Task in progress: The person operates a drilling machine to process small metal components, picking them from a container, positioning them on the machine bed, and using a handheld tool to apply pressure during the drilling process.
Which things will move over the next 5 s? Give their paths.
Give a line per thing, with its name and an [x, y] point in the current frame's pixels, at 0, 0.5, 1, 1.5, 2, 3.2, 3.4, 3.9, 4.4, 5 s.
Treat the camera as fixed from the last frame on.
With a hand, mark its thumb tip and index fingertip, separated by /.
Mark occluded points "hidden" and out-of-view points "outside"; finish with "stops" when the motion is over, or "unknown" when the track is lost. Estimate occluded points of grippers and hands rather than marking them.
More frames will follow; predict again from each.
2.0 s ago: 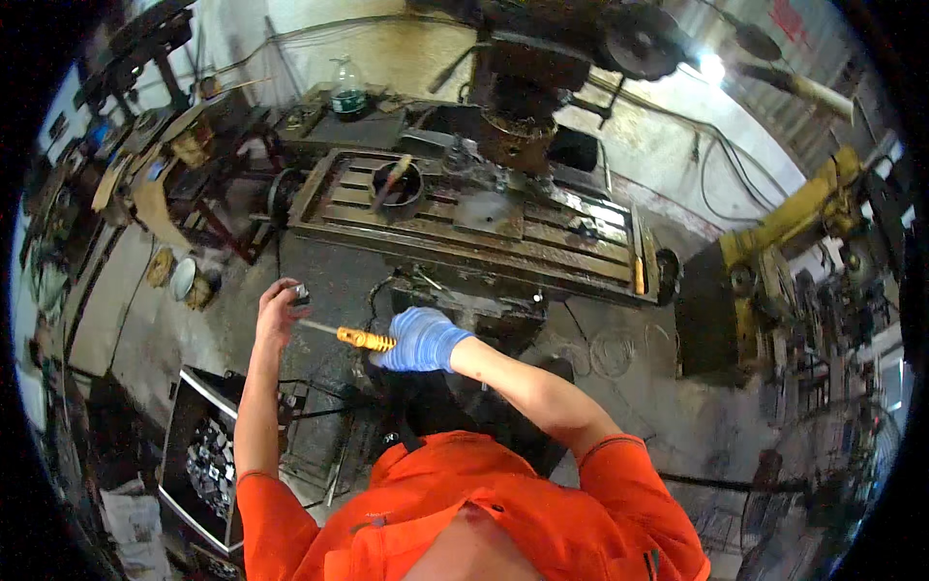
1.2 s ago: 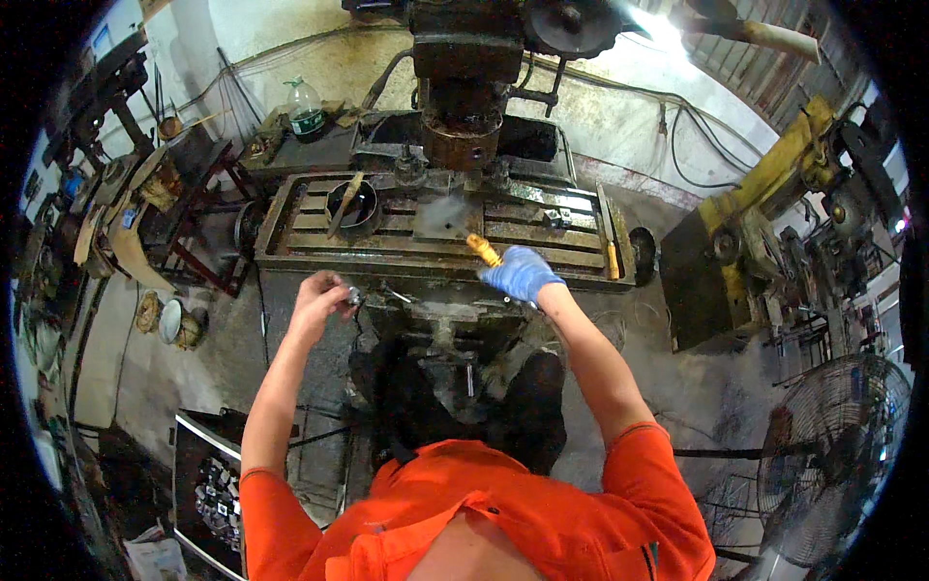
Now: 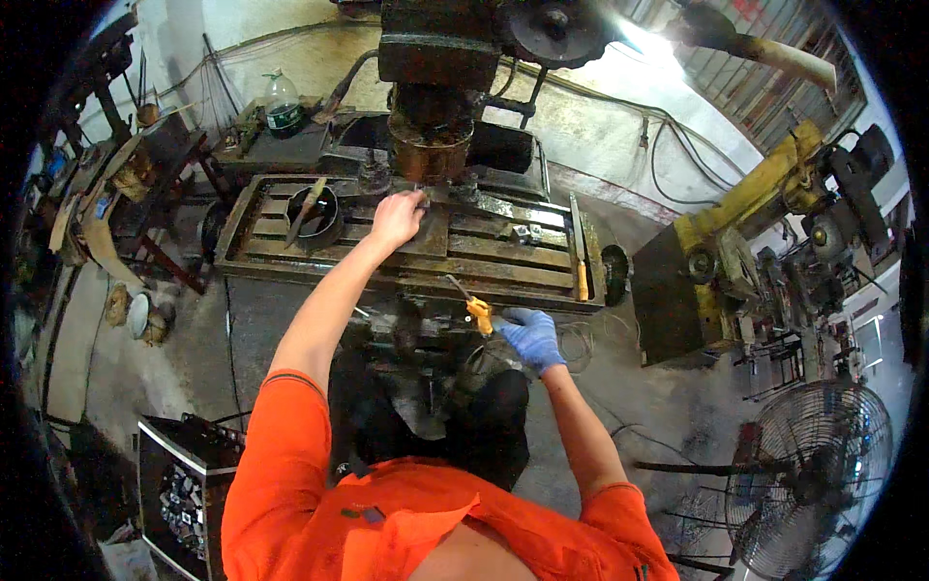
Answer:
wooden oil brush: [306, 209] [306, 209] [306, 209] [306, 209] [306, 209] [397, 201] [400, 204] [409, 218] [408, 218] [418, 212]
drill feed lever: [740, 44] [740, 44] [740, 44] [695, 149] [678, 158] [673, 165] [668, 164] [650, 166] [655, 178] [673, 157]
left hand: [424, 212]/[421, 198] [424, 211]/[423, 201] [410, 204]/[395, 189] [428, 204]/[406, 203] [367, 209]/[358, 180] [391, 207]/[393, 199] [392, 214]/[395, 205] [398, 222]/[403, 215] [388, 222]/[394, 217] [383, 218]/[388, 216]
right hand: [498, 325]/[506, 315] [594, 273]/[597, 267] [797, 111]/[788, 81] [768, 232]/[747, 212] [746, 241]/[728, 229] [736, 252]/[713, 239] [720, 252]/[700, 242] [707, 263]/[683, 246] [703, 262]/[684, 236] [725, 238]/[724, 221]

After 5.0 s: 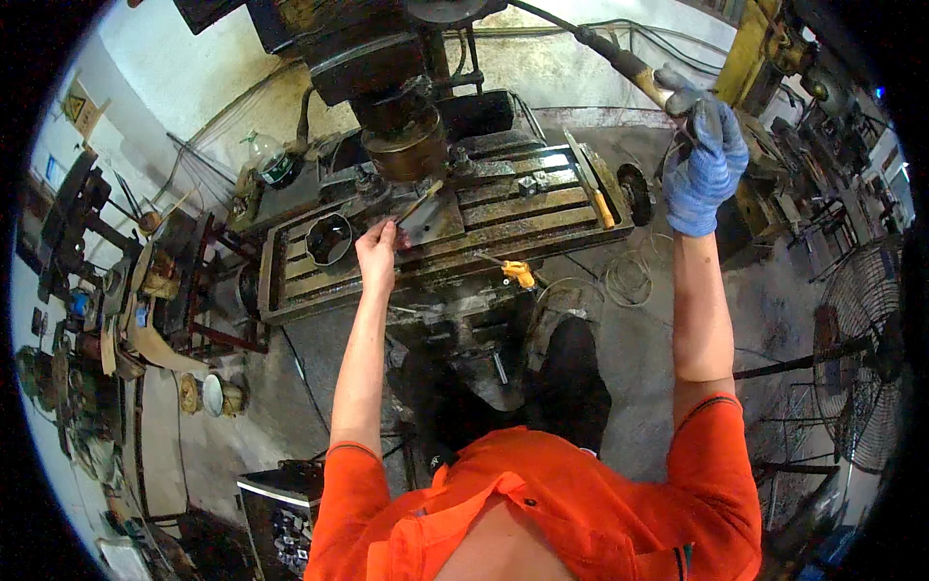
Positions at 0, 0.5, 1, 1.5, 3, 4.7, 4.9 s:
yellow-handled file: [509, 269] [509, 269] [509, 269] [509, 269] [414, 387] [415, 394] [391, 405]
wooden oil brush: [415, 205] [412, 198] [368, 211] [313, 244] [320, 242] stops
drill feed lever: [613, 54] [615, 15] outside outside stops
small metal block: hidden hidden hidden hidden hidden [263, 507] [257, 446]
left hand: [391, 222]/[396, 218] [392, 213]/[399, 212] [352, 232]/[354, 228] [328, 264]/[319, 256] [333, 356]/[334, 345] [261, 514]/[263, 511] [240, 456]/[247, 446]
right hand: [700, 111]/[694, 95] [729, 50]/[727, 24] unknown

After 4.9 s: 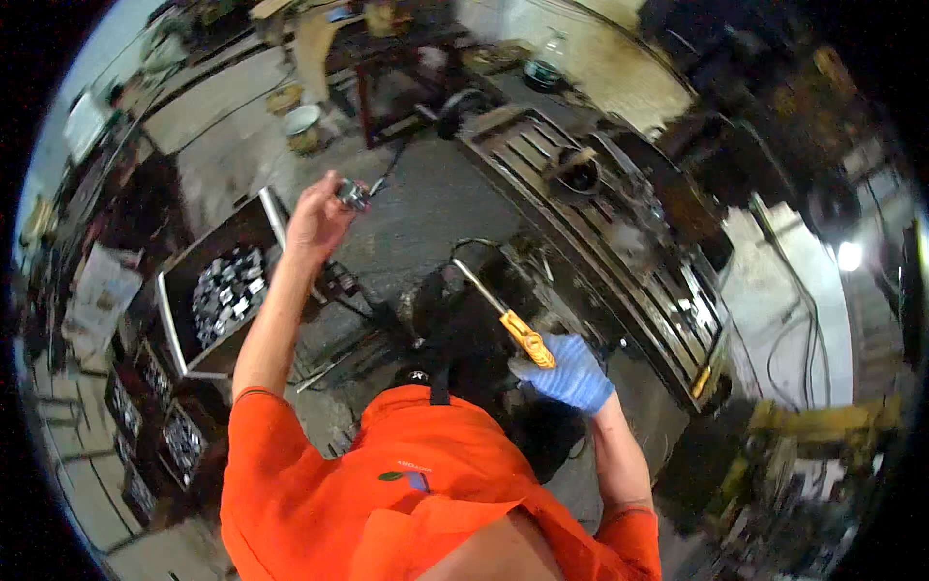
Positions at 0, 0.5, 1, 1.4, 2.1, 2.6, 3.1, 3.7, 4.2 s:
yellow-handled file: [507, 315] [567, 355] [646, 330] [724, 318] [627, 332] [632, 338] stops
drill feed lever: [896, 307] [896, 307] [896, 307] [896, 307] [896, 307] [896, 307] [896, 307] [842, 324] [842, 322]
small metal block: [353, 195] [538, 291] [602, 263] [630, 249] [632, 244] [642, 232] stops
left hand: [329, 180]/[343, 183] [550, 272]/[546, 280] [601, 256]/[601, 255] [641, 245]/[627, 243] [625, 237]/[636, 236] [632, 236]/[634, 230] [639, 230]/[635, 215] stops
right hand: [516, 365]/[529, 355] [572, 393]/[583, 397] [637, 372]/[642, 375] [691, 339]/[692, 335] [612, 339]/[617, 336] [635, 382]/[637, 382] [758, 394]/[763, 390] [852, 423]/[840, 409] [845, 413]/[831, 394]

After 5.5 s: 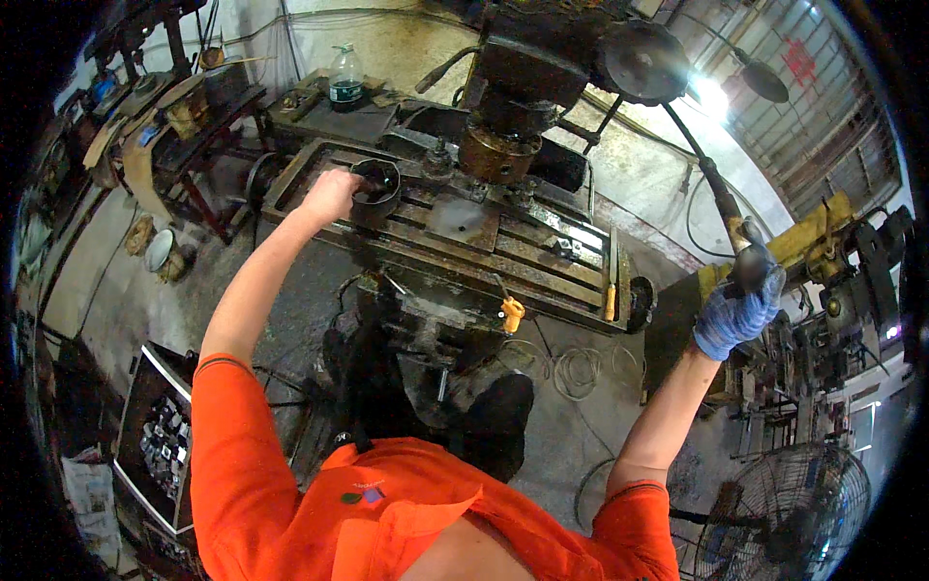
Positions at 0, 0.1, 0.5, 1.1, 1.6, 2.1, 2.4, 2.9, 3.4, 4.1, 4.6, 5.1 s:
wooden oil brush: [369, 183] [365, 180] [333, 193] [420, 189] [460, 194] [374, 173] [373, 178] stops
drill feed lever: [720, 192] [719, 191] [719, 192] [718, 195] [706, 196] [694, 202] [690, 205] [693, 210] [726, 196] [780, 187] [753, 159] [760, 138]
left hand: [348, 190]/[358, 183] [343, 187]/[353, 179] [309, 196]/[316, 187] [390, 188]/[395, 188] [447, 199]/[446, 194] [362, 187]/[362, 178] [364, 208]/[362, 188] [266, 225]/[252, 206] [177, 416]/[166, 410] [177, 397]/[174, 390] [180, 393]/[176, 393] [123, 383]/[127, 376]
right hand: [777, 275]/[750, 250] [775, 274]/[749, 256] [777, 271]/[748, 262] [770, 276]/[744, 255] [763, 288]/[733, 268] [742, 294]/[713, 272] [726, 295]/[700, 283] [734, 283]/[728, 254] [753, 249]/[759, 252] [831, 248]/[828, 226] [804, 265]/[815, 239] [504, 324]/[506, 324]

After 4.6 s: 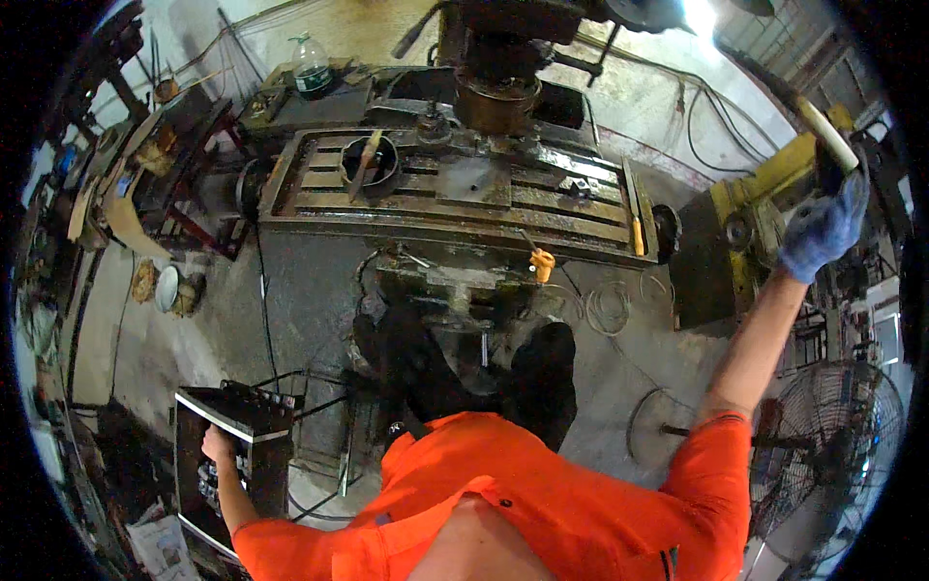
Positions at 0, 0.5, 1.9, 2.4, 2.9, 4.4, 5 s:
yellow-handled file: [540, 257] [538, 257] [339, 337] [417, 295] [530, 188] [538, 259] [538, 259]
drill feed lever: [787, 92] [794, 72] [794, 72] [794, 72] [794, 72] [755, 112] [744, 119]
small metal block: hidden [171, 437] [270, 308] [339, 272] [461, 164] [475, 148] [473, 148]
left hand: [224, 428]/[219, 429] [166, 439]/[168, 431] [261, 307]/[265, 308] [335, 268]/[333, 268] [458, 175]/[458, 164] [477, 157]/[461, 145] [470, 158]/[458, 148]
right hand: [832, 190]/[838, 164] [532, 276]/[533, 275] [369, 361]/[401, 345] [448, 324]/[479, 315] [537, 228]/[552, 232] [830, 196]/[801, 172] [810, 211]/[779, 187]

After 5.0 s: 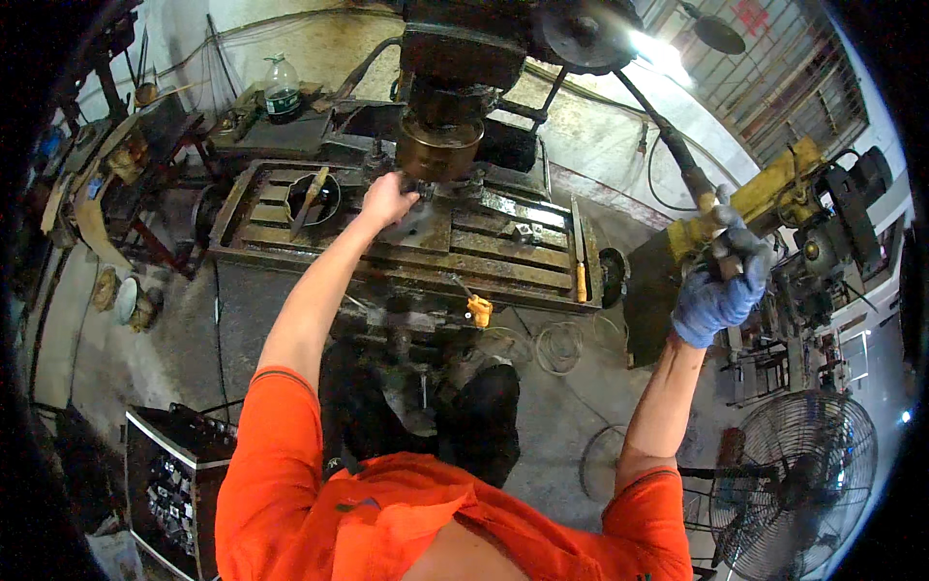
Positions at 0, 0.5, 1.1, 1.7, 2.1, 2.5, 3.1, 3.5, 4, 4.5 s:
yellow-handled file: [476, 304] [476, 304] [476, 304] [476, 304] [476, 304] [476, 304] [476, 304] [483, 280] [453, 216] [435, 267]
drill feed lever: [687, 163] [669, 189] [662, 184] [667, 160] [689, 170] [726, 139] [751, 74] stops
small metal block: hidden hidden hidden hidden [102, 374] [156, 313] [160, 337] [174, 337] [200, 323] [342, 266]
left hand: [414, 199]/[403, 188] [227, 315]/[223, 290] [163, 464]/[155, 463] [153, 452]/[146, 451] [92, 370]/[98, 366] [144, 303]/[149, 303] [153, 324]/[156, 326] [167, 321]/[169, 323] [190, 317]/[190, 320] [334, 259]/[338, 259]
right hand: [761, 256]/[727, 232] [714, 256]/[705, 236] [680, 238]/[700, 236] [718, 244]/[705, 229] [758, 242]/[730, 223] [788, 190]/[783, 170] [504, 321]/[501, 321] [476, 315]/[490, 299] [455, 251]/[478, 255] [454, 307]/[481, 308]

